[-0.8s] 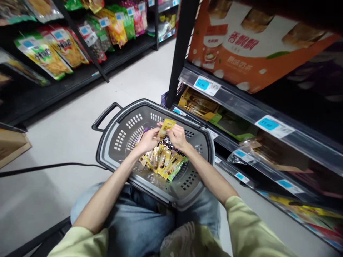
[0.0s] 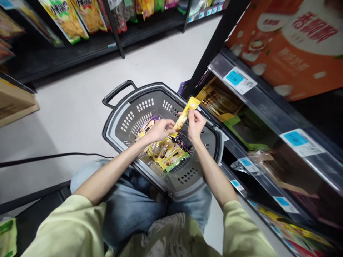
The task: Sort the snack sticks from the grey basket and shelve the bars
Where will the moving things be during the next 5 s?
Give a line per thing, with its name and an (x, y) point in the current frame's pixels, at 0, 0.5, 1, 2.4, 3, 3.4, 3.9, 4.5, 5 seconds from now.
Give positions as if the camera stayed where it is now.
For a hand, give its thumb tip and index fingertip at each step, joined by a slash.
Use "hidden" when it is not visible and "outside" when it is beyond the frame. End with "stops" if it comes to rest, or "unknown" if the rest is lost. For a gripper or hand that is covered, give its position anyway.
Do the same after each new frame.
yellow snack stick packet: (185, 115) (185, 116) (185, 116) (183, 110) (183, 111) (184, 115) (186, 114) (189, 112) (174, 121)
left hand: (175, 132)/(177, 129) (175, 133)/(177, 131) (178, 130)/(178, 130) (177, 121)/(177, 122) (176, 125)/(175, 117) (172, 127)/(172, 119) (175, 130)/(174, 120) (177, 119)/(177, 110) (179, 125)/(179, 121)
right hand: (190, 109)/(184, 116) (189, 111)/(182, 117) (187, 111)/(182, 115) (177, 117)/(172, 118) (173, 120)/(171, 115) (170, 123)/(167, 124) (174, 122)/(178, 132) (177, 119)/(181, 130) (169, 129)/(175, 134)

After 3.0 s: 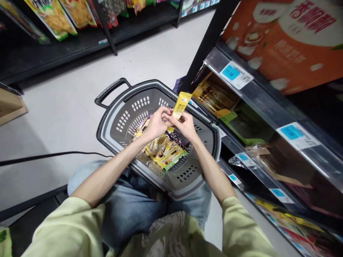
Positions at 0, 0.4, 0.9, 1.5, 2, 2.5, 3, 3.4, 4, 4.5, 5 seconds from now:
yellow snack stick packet: (180, 109) (180, 112) (183, 112) (186, 110) (170, 119) (170, 118) (163, 111) (165, 111) (163, 113) (163, 112) (171, 105)
left hand: (173, 124)/(172, 115) (169, 126)/(169, 117) (172, 128)/(171, 118) (174, 118)/(174, 108) (176, 124)/(176, 119) (179, 111)/(178, 114) (171, 101)/(170, 105) (171, 101)/(174, 112) (170, 100)/(171, 109) (162, 95)/(170, 107) (174, 112)/(171, 111)
right hand: (169, 118)/(167, 113) (167, 122)/(163, 122) (170, 120)/(175, 130) (174, 117)/(178, 128) (167, 128)/(172, 133) (162, 130)/(171, 131) (161, 130)/(170, 132) (162, 129)/(170, 132) (163, 126)/(169, 132) (161, 130)/(169, 136) (167, 123)/(172, 132)

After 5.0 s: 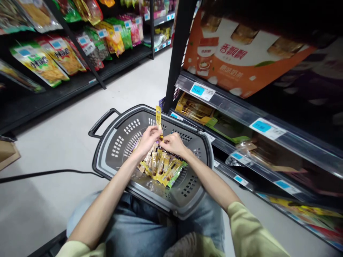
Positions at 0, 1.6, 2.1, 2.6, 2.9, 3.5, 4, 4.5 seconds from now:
left hand: (162, 130)/(160, 129) (148, 139)/(148, 131) (149, 142)/(148, 136) (149, 143)/(147, 138) (143, 150)/(143, 144) (145, 149)/(146, 144) (146, 151)/(147, 145) (148, 154)/(147, 148)
right hand: (159, 141)/(166, 148) (200, 108)/(198, 102) unknown

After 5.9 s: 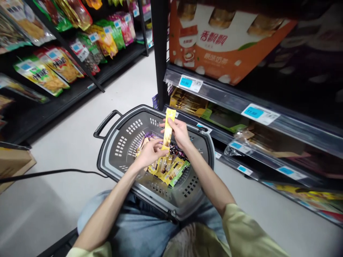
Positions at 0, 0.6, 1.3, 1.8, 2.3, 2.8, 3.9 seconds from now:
yellow snack stick packet: (168, 128) (169, 125) (164, 122) (166, 119) (166, 118) (164, 120) (168, 121)
left hand: (169, 152)/(168, 144) (168, 140)/(169, 136) (167, 134)/(164, 128) (167, 131)/(158, 124) (168, 131)/(162, 124) (167, 131)/(162, 125) (168, 134)/(164, 126)
right hand: (169, 118)/(163, 121) (166, 125)/(162, 125) (163, 129)/(162, 133) (166, 127)/(165, 132) (167, 127)/(167, 133) (165, 130)/(167, 137) (166, 132)/(170, 139)

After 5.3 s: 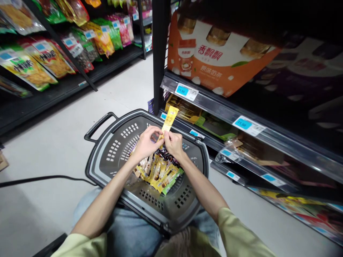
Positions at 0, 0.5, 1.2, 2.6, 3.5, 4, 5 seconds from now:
yellow snack stick packet: (168, 124) (161, 123) (165, 119) (164, 121) (172, 119) (175, 119) (173, 113)
left hand: (164, 139)/(163, 135) (160, 135)/(160, 128) (162, 134)/(161, 130) (162, 141)/(161, 136) (166, 141)/(165, 136) (164, 141)/(164, 136) (160, 134)/(157, 130)

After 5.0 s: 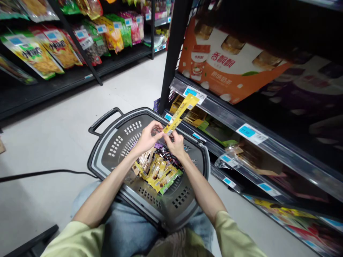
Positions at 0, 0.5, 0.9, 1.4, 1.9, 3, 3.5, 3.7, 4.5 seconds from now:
yellow snack stick packet: (180, 114) (180, 125) (179, 127) (179, 130) (180, 128) (180, 128) (176, 124) (174, 124) (171, 122)
left hand: (164, 133)/(162, 129) (160, 127)/(159, 125) (160, 127)/(159, 126) (160, 126)/(159, 125) (161, 128)/(160, 127) (163, 127)/(162, 127) (160, 127)/(160, 125) (159, 125)/(157, 124) (156, 121)/(153, 119)
right hand: (164, 135)/(165, 136) (165, 131)/(167, 132) (169, 128)/(167, 127) (167, 130)/(168, 126) (165, 131)/(170, 128) (165, 131)/(168, 128) (176, 124)/(174, 127) (182, 123)/(179, 126) (190, 122)/(179, 126)

